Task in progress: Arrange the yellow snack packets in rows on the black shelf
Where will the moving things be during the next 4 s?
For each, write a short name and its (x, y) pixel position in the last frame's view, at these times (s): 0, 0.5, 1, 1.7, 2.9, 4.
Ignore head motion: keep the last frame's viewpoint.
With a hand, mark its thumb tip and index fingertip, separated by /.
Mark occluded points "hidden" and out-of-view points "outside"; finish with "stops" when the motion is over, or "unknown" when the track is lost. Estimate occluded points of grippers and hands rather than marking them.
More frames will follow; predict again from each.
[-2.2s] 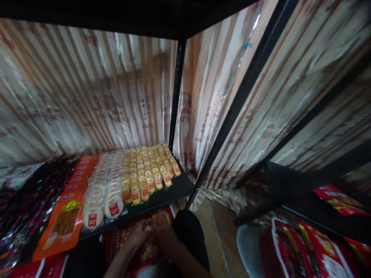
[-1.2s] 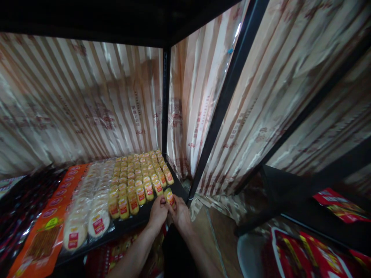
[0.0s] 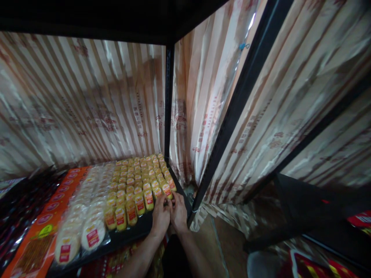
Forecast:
left hand: (167, 206)/(168, 195) (166, 208)/(169, 198) (154, 220)/(162, 209) (166, 196)/(165, 184) (163, 179)/(158, 167) (155, 172)/(152, 164)
right hand: (171, 201)/(170, 190) (171, 203)/(172, 191) (174, 198)/(175, 191) (169, 174)/(169, 171) (169, 158)/(165, 157) (164, 157)/(159, 155)

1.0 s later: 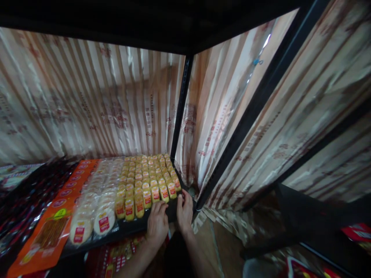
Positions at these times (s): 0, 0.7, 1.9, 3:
left hand: (161, 215)/(168, 206) (172, 194)/(173, 183) (170, 178)/(166, 167) (163, 171)/(160, 163)
right hand: (181, 196)/(182, 190) (177, 174)/(175, 171) (177, 159)/(172, 158) (172, 157)/(167, 156)

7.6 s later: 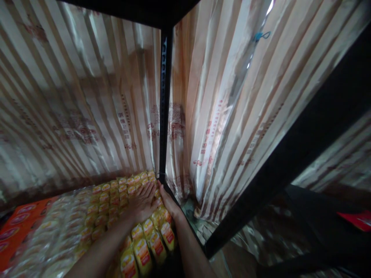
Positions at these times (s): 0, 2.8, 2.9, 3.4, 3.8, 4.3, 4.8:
left hand: (159, 201)/(156, 187) (154, 183)/(152, 176) (154, 183)/(152, 176) (165, 231)/(165, 207) (177, 274)/(173, 247) (174, 268)/(169, 244) (168, 263)/(169, 246)

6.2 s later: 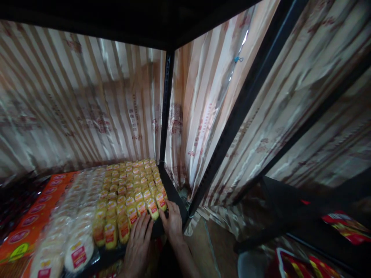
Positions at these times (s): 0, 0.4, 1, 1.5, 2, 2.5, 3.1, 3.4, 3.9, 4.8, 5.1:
left hand: (148, 236)/(153, 221) (149, 229)/(154, 215) (153, 217)/(161, 206) (155, 220)/(160, 208) (108, 266)/(119, 247) (115, 254)/(122, 239) (117, 245)/(127, 228) (117, 246)/(127, 229) (117, 245)/(128, 229) (116, 245)/(119, 229) (128, 232)/(130, 215)
right hand: (162, 209)/(163, 200) (161, 206)/(160, 200) (168, 184)/(166, 179) (164, 187)/(168, 179) (135, 232)/(131, 227) (126, 205)/(125, 196) (113, 198)/(116, 189) (106, 199)/(107, 189) (91, 205)/(97, 193) (140, 224)/(145, 208) (148, 215)/(158, 201)

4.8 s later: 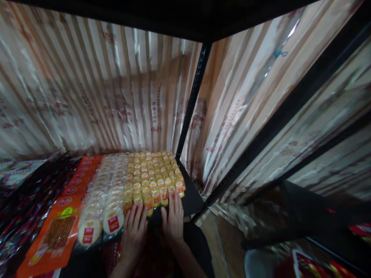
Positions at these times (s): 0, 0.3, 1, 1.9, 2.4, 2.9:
left hand: (143, 221)/(147, 208) (153, 212)/(156, 198) (171, 204)/(177, 193) (175, 203)/(182, 192) stops
right hand: (165, 207)/(169, 194) (171, 201)/(180, 190) (181, 201)/(180, 192) (184, 194)/(181, 185) (181, 178)/(183, 173) (182, 172)/(182, 168)

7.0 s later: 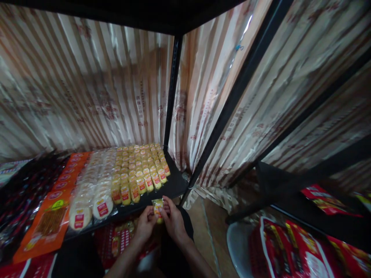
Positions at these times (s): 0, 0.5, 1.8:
yellow snack packet with red label: (158, 209) (170, 186) (169, 173)
left hand: (161, 213)/(159, 211) (167, 192)/(168, 187) (167, 184)/(169, 179)
right hand: (162, 209)/(162, 198) (172, 192)/(173, 182) (171, 177)/(171, 173)

